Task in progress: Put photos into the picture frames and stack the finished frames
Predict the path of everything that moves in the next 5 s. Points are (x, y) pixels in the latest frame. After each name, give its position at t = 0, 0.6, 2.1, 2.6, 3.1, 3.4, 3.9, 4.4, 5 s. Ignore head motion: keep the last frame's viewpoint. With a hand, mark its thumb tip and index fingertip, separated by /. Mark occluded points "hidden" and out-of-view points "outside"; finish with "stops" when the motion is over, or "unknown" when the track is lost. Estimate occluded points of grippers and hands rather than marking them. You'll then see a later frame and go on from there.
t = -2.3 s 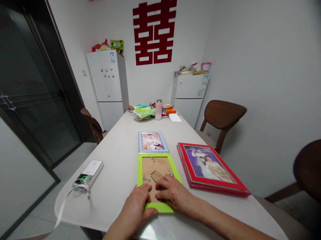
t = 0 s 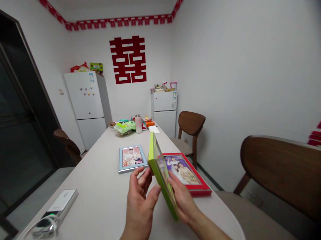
lime green picture frame: (162, 175) (180, 170) (171, 162) stops
light blue picture frame: (132, 157) (132, 157) (129, 201) (119, 179) (133, 198) (136, 200) (141, 200) stops
brown backing board with stand: hidden hidden hidden (144, 180) (137, 192) (132, 196) (134, 196) (132, 195) (133, 198)
pink portrait photo with cream paper insert: (132, 157) (132, 157) (131, 201) hidden hidden hidden hidden hidden hidden
left hand: (158, 185)/(147, 172) (171, 188)/(166, 176) unknown

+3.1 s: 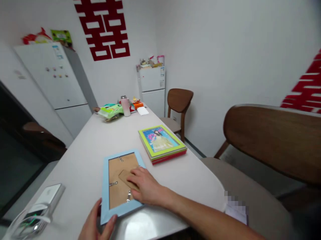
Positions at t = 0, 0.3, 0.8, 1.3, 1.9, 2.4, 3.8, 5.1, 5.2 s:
brown backing board with stand: (124, 179) (116, 185) (118, 184) (115, 185) (116, 186) (113, 185) (67, 207) (23, 227) (23, 227)
pink portrait photo with cream paper insert: hidden hidden hidden hidden hidden hidden (128, 180) (91, 187) (90, 191)
left hand: (111, 213)/(103, 199) (114, 218)/(109, 200) (109, 202)/(106, 185) (108, 201)/(106, 184) (109, 203)/(106, 185) (108, 199)/(106, 181) (64, 206)/(70, 204) (83, 200)/(78, 186) (79, 206)/(75, 195)
right hand: (131, 191)/(127, 183) (133, 189)/(126, 181) (138, 168)/(137, 171) (111, 189)/(113, 190) (120, 163)/(120, 163) (127, 195)/(120, 194) (139, 176)/(139, 167) (142, 175)/(140, 162) (143, 176)/(141, 164)

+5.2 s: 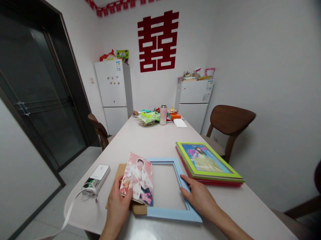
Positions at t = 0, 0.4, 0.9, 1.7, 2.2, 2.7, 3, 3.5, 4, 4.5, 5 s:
brown backing board with stand: (120, 177) (120, 177) (120, 177) (120, 177) (120, 177) (123, 186) (125, 187) (126, 173) (164, 186) (164, 183) (164, 182)
pink portrait photo with cream paper insert: (138, 179) (142, 182) (141, 183) (168, 186) (164, 181) (164, 185) (164, 184) (164, 184) hidden hidden hidden
left hand: (130, 187)/(126, 176) (129, 194)/(127, 185) (146, 207)/(149, 185) (151, 199)/(149, 182) (156, 208)/(156, 191) (137, 209)/(140, 187) (114, 213)/(119, 191) (122, 196)/(122, 176) (159, 206)/(158, 189) (164, 215)/(159, 196) (165, 219)/(160, 204)
right hand: (184, 187)/(181, 175) (183, 188)/(179, 177) (153, 180)/(149, 172) (177, 176)/(172, 165) (173, 171)/(168, 165) (167, 175)/(168, 162) (130, 211)/(132, 191) (146, 195)/(137, 174) (183, 205)/(171, 188) (177, 188)/(171, 180) (175, 182)/(174, 180)

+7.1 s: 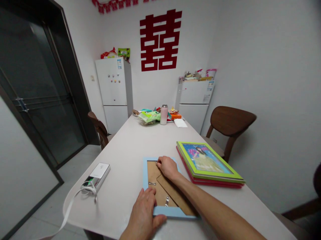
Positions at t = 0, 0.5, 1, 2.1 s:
light blue picture frame: (165, 185) (165, 186) (166, 178) (213, 154)
brown backing board with stand: (165, 184) (164, 184) (164, 175) hidden
left hand: (163, 219)/(158, 193) (163, 220)/(158, 196) (165, 204)/(166, 194) (201, 169)/(191, 159)
right hand: (159, 163)/(159, 164) (159, 161)/(160, 162) (181, 164)/(176, 163) (226, 157)/(218, 154)

